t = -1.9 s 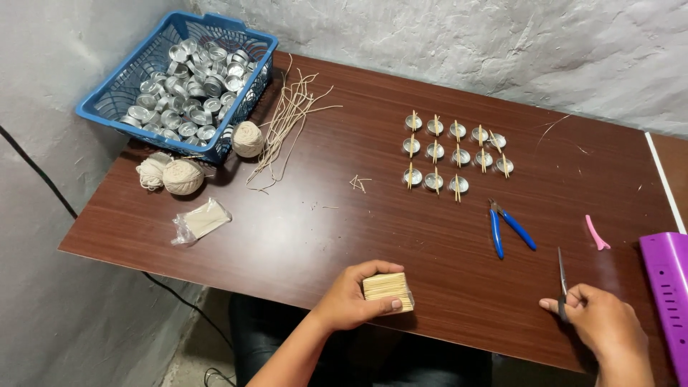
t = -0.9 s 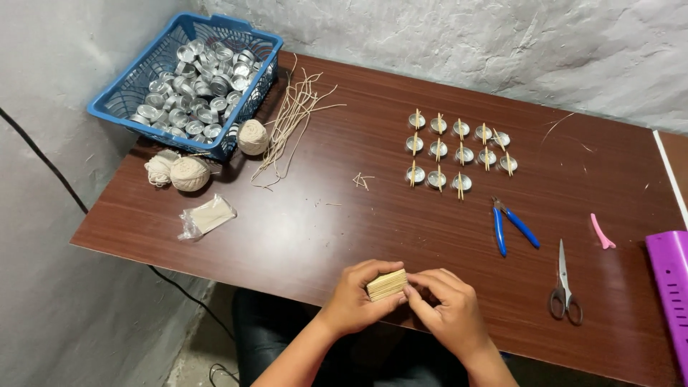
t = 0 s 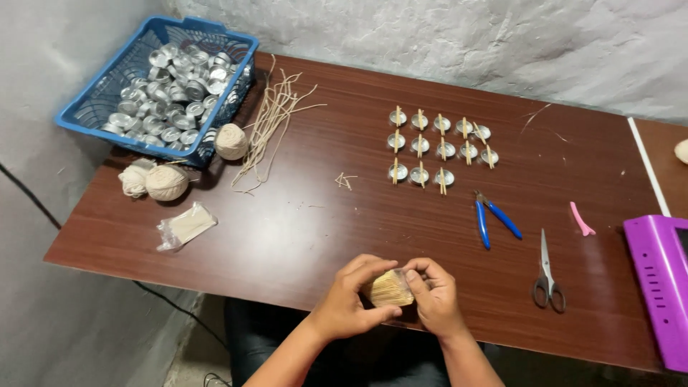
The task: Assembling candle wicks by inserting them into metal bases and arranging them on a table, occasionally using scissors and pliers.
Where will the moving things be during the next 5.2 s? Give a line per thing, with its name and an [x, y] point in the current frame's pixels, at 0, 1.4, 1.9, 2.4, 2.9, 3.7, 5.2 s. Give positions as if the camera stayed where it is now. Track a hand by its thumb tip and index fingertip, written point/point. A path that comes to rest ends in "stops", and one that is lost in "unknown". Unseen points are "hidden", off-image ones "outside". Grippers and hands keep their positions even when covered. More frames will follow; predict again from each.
clear packet of yellow toothpicks: [391, 288] [394, 268] [393, 271] [393, 277] [391, 285] [394, 284] [415, 284]
left hand: [401, 313]/[398, 264] [388, 286]/[392, 253] [400, 291]/[395, 254] [399, 294]/[396, 259] [399, 299]/[399, 264] [391, 300]/[398, 256] [408, 289]/[407, 265]
right hand: [409, 273]/[404, 274] [394, 282]/[398, 280] [404, 277]/[391, 266] [407, 280]/[400, 285] [414, 292]/[398, 292] [412, 290]/[406, 288] [428, 256]/[403, 249]

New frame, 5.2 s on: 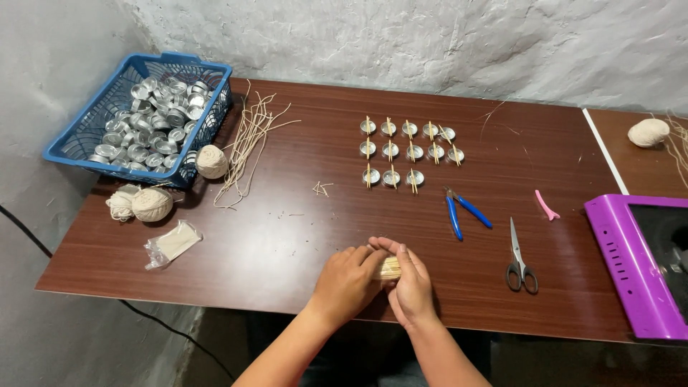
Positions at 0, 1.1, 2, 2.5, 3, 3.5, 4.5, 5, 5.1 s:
clear packet of yellow toothpicks: [388, 268] [367, 266] [363, 256] [298, 147] [296, 156] [284, 154] stops
pair of toothpicks: hidden hidden [414, 244] [410, 258] [402, 261] [399, 259] [382, 262] stops
left hand: [387, 277]/[384, 254] [382, 276]/[384, 258] [374, 263]/[368, 240] [305, 151]/[294, 151] [292, 147]/[301, 139] [390, 261]/[385, 241] [383, 267]/[384, 245] stops
right hand: [402, 244]/[380, 240] [383, 262]/[376, 257] [431, 228]/[425, 226] [416, 244]/[410, 242] [406, 247]/[402, 242] [408, 250]/[405, 248] [386, 261]/[394, 236] [391, 258]/[397, 236] [391, 258]/[397, 238]

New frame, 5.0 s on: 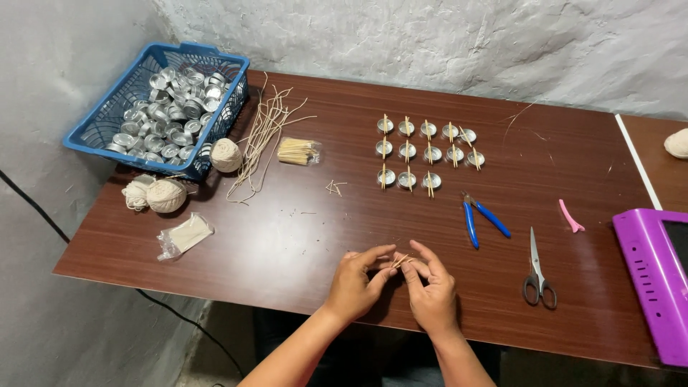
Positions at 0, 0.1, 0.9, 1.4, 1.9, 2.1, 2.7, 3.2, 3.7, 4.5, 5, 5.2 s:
pair of toothpicks: [399, 262] [396, 264] [401, 265] [402, 265] [396, 273] [395, 273] [391, 269] [392, 269] [396, 281] [397, 279] stops
short piece of wick: [308, 212] [308, 212] [308, 212] hidden hidden hidden [393, 272] [400, 271] [405, 271] [400, 273] hidden hidden
left hand: [395, 271]/[397, 250] [396, 272]/[396, 249] [299, 204]/[301, 196] [308, 221]/[310, 222] [380, 272]/[393, 269] [386, 277]/[395, 274] [390, 278]/[391, 280] [389, 283]/[389, 282] [394, 291]/[395, 290] [393, 288]/[396, 289] [389, 280]/[393, 288] [386, 278]/[391, 288]
right hand: [403, 265]/[410, 242] [403, 265]/[410, 244] [408, 262]/[416, 247] [408, 264]/[409, 251] [405, 269]/[404, 264] [403, 269]/[402, 264] [395, 274]/[390, 272] [408, 268]/[404, 268] [416, 268]/[411, 268] [404, 273]/[399, 274] [397, 275]/[393, 278] [397, 278]/[390, 273]

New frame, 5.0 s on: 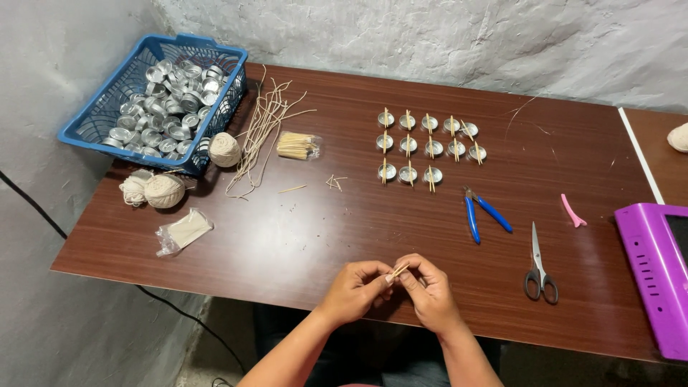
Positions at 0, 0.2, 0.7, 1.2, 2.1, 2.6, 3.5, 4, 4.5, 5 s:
pair of toothpicks: [398, 272] [397, 272] [395, 281] [396, 279] [392, 267] [380, 257] [401, 286] [401, 285] [401, 281] [401, 277]
left hand: [393, 277]/[397, 284] [390, 275]/[394, 284] [392, 283]/[395, 291] [396, 280]/[397, 291] [387, 273]/[392, 278] [378, 265]/[383, 268] [394, 292]/[396, 296] [395, 290]/[394, 289] [393, 287]/[400, 279] [389, 283]/[399, 278]
right hand: [400, 271]/[396, 274] [400, 274]/[393, 269] [400, 279]/[394, 279] [401, 273]/[395, 277] [413, 256]/[404, 246] [415, 272]/[414, 261] [428, 295]/[423, 296] [403, 283]/[398, 284] [402, 282]/[399, 283] [403, 287]/[402, 289]

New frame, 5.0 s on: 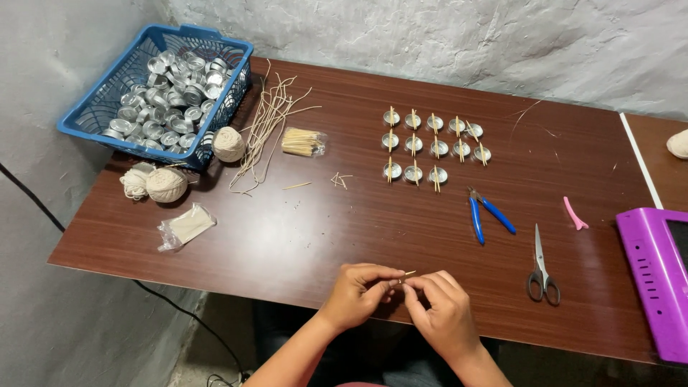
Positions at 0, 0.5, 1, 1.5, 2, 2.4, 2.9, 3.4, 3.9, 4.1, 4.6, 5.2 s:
pair of toothpicks: [405, 275] [400, 280] [415, 294] [403, 273] [392, 274] [399, 269] [392, 273] stops
left hand: [393, 281]/[403, 276] [392, 282]/[403, 277] [396, 298]/[411, 298] [389, 278]/[396, 275] [386, 275]/[393, 272] [379, 277]/[394, 271] [385, 272]/[393, 270] [386, 278]/[398, 277] [390, 276]/[393, 267] [387, 274]/[390, 269] [384, 272]/[384, 268] [388, 275]/[387, 273]
right hand: [407, 285]/[406, 287] [413, 278]/[409, 279] [416, 290]/[415, 297] [412, 273]/[404, 262] [397, 274]/[396, 275] [400, 280]/[396, 281] [394, 275]/[398, 267] [399, 276]/[396, 278] [398, 276]/[394, 272] [400, 276]/[393, 275] [395, 279]/[391, 274] [394, 276]/[393, 272]

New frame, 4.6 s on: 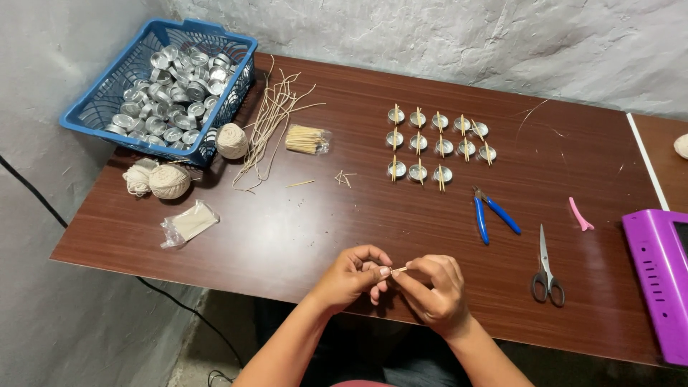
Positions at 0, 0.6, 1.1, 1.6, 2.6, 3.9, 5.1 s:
pair of toothpicks: [398, 270] [396, 272] [395, 274] [394, 272] [402, 269] [399, 253] [398, 267]
left hand: [388, 270]/[388, 266] [392, 273]/[392, 272] [391, 273]/[391, 272] [390, 273]/[390, 273] [394, 271]/[396, 270] [403, 265]/[411, 259] [398, 275]/[398, 270]
right hand: [400, 278]/[396, 273] [399, 275]/[397, 270] [397, 276]/[396, 271] [397, 277]/[398, 279] [411, 267]/[406, 264] [407, 274]/[400, 268] [403, 270]/[401, 267]

